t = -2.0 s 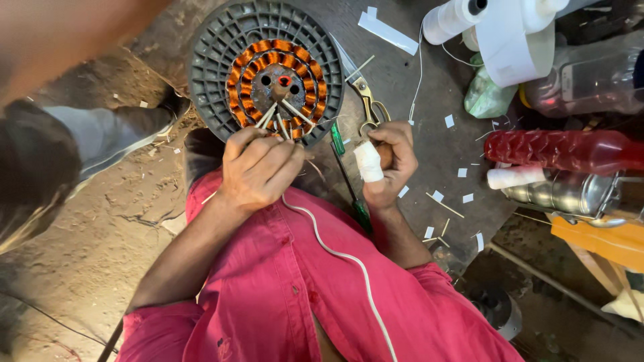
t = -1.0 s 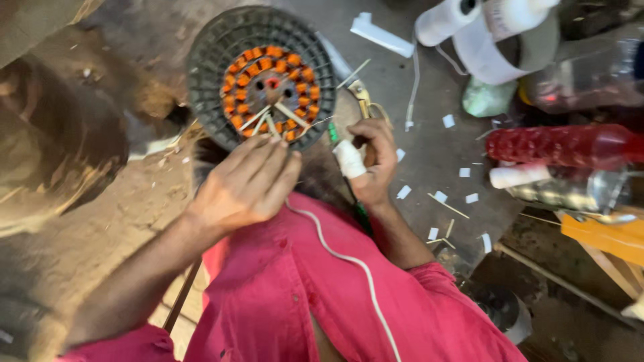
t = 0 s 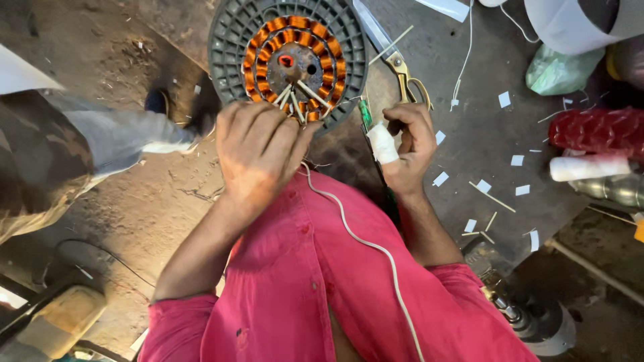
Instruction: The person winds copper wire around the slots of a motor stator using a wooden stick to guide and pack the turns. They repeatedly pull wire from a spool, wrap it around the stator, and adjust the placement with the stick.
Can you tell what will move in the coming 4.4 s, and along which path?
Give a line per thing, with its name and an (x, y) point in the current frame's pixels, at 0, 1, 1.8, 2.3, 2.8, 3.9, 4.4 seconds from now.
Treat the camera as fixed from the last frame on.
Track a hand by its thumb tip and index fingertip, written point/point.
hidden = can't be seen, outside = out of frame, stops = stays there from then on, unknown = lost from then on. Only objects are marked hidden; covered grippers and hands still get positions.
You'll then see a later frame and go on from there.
copper-wound motor stator: (294, 66) (299, 60) (293, 53) (285, 45) (283, 32) (296, 22) (304, 45)
long rolled white sheet: hidden hidden hidden hidden hidden (127, 66) (113, 140)
left hand: (314, 127)/(298, 123) (318, 131)/(320, 115) (305, 127)/(312, 113) (318, 95)/(307, 85) (311, 82)/(310, 74) (349, 81)/(325, 54) (326, 119)/(322, 112)

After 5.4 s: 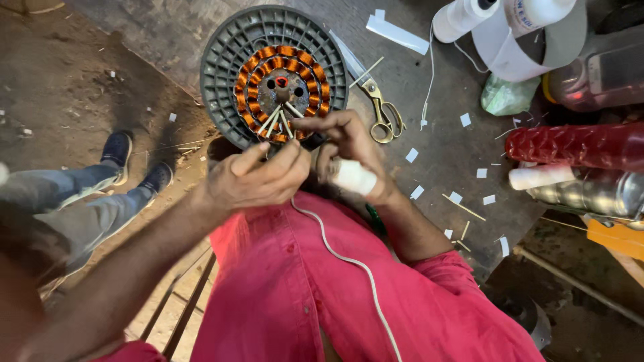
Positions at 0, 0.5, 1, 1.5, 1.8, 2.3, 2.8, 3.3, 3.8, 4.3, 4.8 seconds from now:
long rolled white sheet: (97, 142) (113, 101) (113, 101) (113, 101) (113, 101) (113, 101) (113, 101) (113, 101) hidden hidden hidden
left hand: (297, 161)/(298, 152) (293, 147)/(283, 145) (284, 148)/(281, 137) (287, 156)/(283, 152) (275, 155)/(286, 144) (293, 149)/(284, 149) (281, 157)/(286, 149) (289, 151)/(285, 152) (274, 154)/(282, 146) (284, 156)/(282, 149) (259, 162)/(245, 112)
right hand: (340, 169)/(322, 125) (319, 191)/(315, 125) (319, 179)/(313, 119) (317, 175)/(311, 117) (319, 173)/(310, 117) (319, 174)/(309, 117) (321, 172)/(312, 116) (319, 176)/(311, 117) (315, 178)/(310, 118) (314, 178)/(311, 117) (299, 192)/(301, 128)

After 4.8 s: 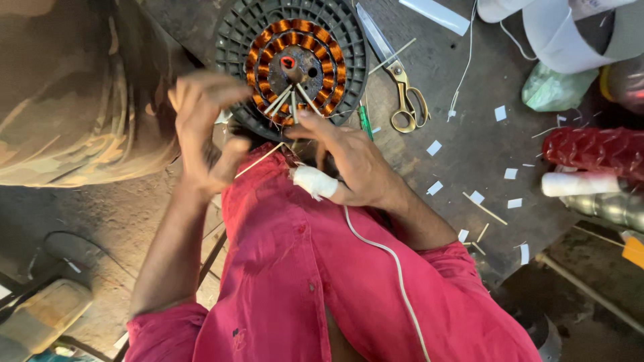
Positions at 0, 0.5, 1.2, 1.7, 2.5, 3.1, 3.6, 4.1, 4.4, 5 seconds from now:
left hand: (259, 145)/(249, 90) (313, 129)/(277, 76) (318, 128)/(293, 97) (308, 124)/(306, 113) (303, 126)/(304, 113) (313, 135)/(330, 115) (314, 132)/(325, 114) (312, 129)/(324, 110) (312, 131)/(323, 112) (314, 126)/(325, 112)
right hand: (302, 179)/(306, 112) (366, 173)/(385, 134) (318, 163)/(338, 130) (343, 162)/(346, 154) (336, 162)/(340, 151) (339, 148)/(347, 130) (324, 149)/(331, 136) (358, 126)/(356, 118) (365, 109)/(360, 108) (365, 98)/(361, 103)

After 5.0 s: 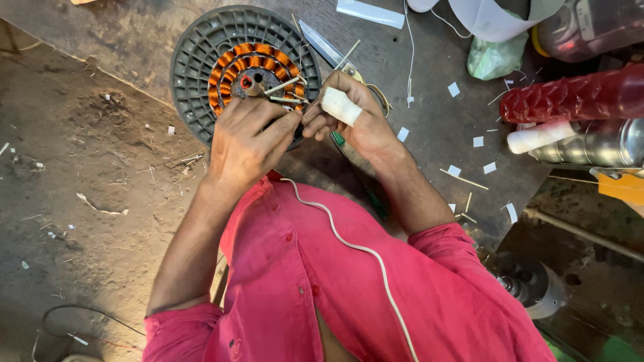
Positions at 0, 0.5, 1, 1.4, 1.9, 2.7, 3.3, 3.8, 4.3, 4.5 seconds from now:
left hand: (289, 131)/(296, 115) (293, 126)/(290, 113) (296, 126)/(298, 113) (299, 119)/(292, 104) (299, 121)/(295, 108) (296, 115)/(288, 102) (289, 119)/(286, 97) (288, 119)/(285, 105) (302, 150)/(296, 141) (300, 157)/(296, 148)
right hand: (330, 96)/(327, 101) (311, 130)/(317, 123) (310, 109)/(312, 96) (319, 114)/(319, 104) (309, 90)/(308, 72) (315, 133)/(316, 110) (321, 132)/(329, 97) (315, 141)/(320, 96) (316, 151)/(317, 129) (310, 146)/(316, 120)

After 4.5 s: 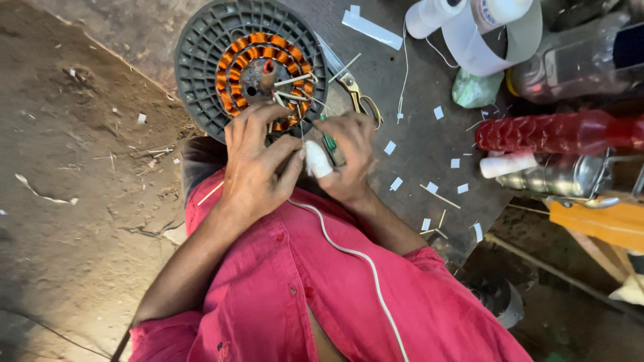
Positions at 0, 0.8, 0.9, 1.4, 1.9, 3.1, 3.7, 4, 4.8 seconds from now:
copper-wound motor stator: (265, 81) (266, 80) (266, 79) (266, 77) (266, 77) (265, 73) (263, 71) stops
left hand: (301, 156)/(299, 146) (300, 158)/(299, 150) (299, 159)/(298, 149) (290, 133)/(303, 108) (295, 128)/(307, 112) (304, 124)/(310, 110) (303, 121)/(305, 108) (304, 120)/(304, 105) (307, 114)/(305, 99)
right hand: (310, 146)/(320, 122) (346, 169)/(356, 151) (333, 182)/(345, 160) (324, 154)/(322, 146) (323, 165)/(311, 142) (339, 120)/(334, 101) (346, 143)/(360, 98) (347, 135)/(331, 112) (356, 120)/(331, 109)

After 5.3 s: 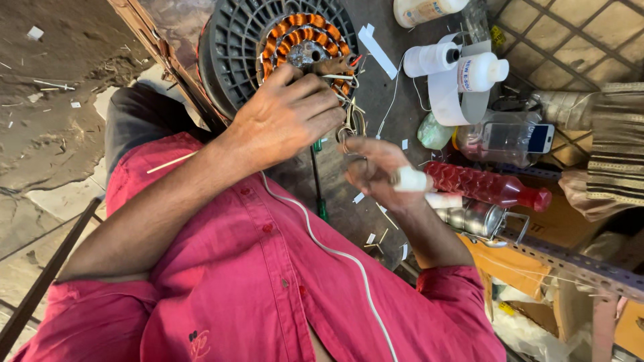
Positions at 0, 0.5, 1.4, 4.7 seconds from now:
right hand: (417, 173)/(349, 141) (337, 157)/(342, 126) (333, 154)/(343, 126) unknown

